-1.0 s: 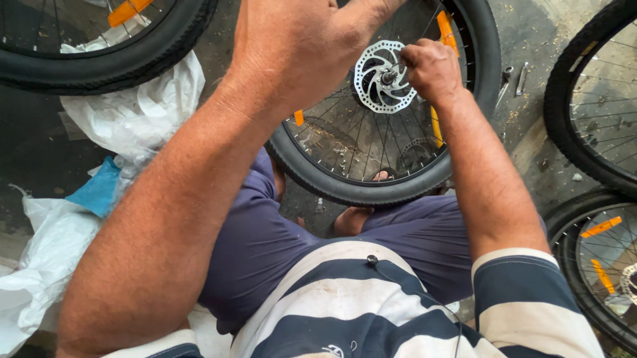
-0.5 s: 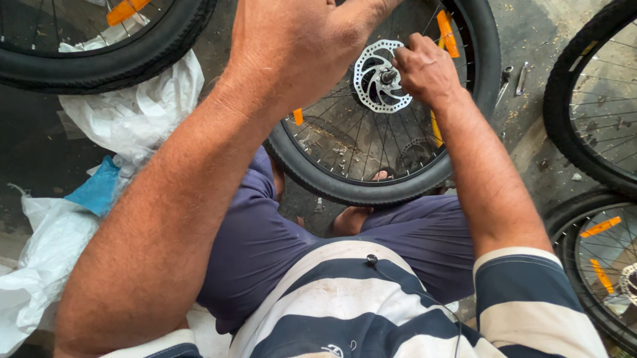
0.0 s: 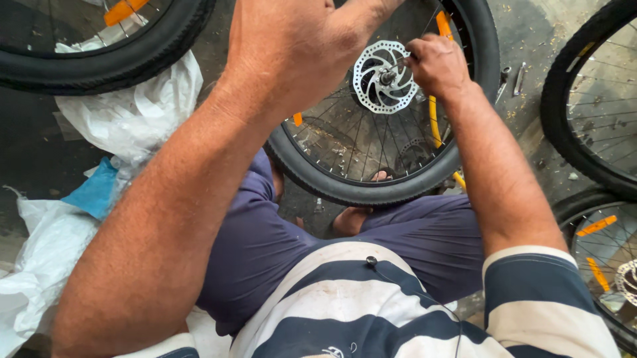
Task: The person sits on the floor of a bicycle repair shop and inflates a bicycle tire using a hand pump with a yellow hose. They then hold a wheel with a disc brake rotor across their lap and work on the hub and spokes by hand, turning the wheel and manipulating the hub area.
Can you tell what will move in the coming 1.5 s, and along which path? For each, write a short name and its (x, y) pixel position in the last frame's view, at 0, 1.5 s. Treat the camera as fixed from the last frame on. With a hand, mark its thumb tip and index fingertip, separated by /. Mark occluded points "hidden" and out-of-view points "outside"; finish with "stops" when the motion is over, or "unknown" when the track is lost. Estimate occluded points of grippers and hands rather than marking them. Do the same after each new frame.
right hand: (403, 60)/(407, 52) (400, 38)/(409, 35)

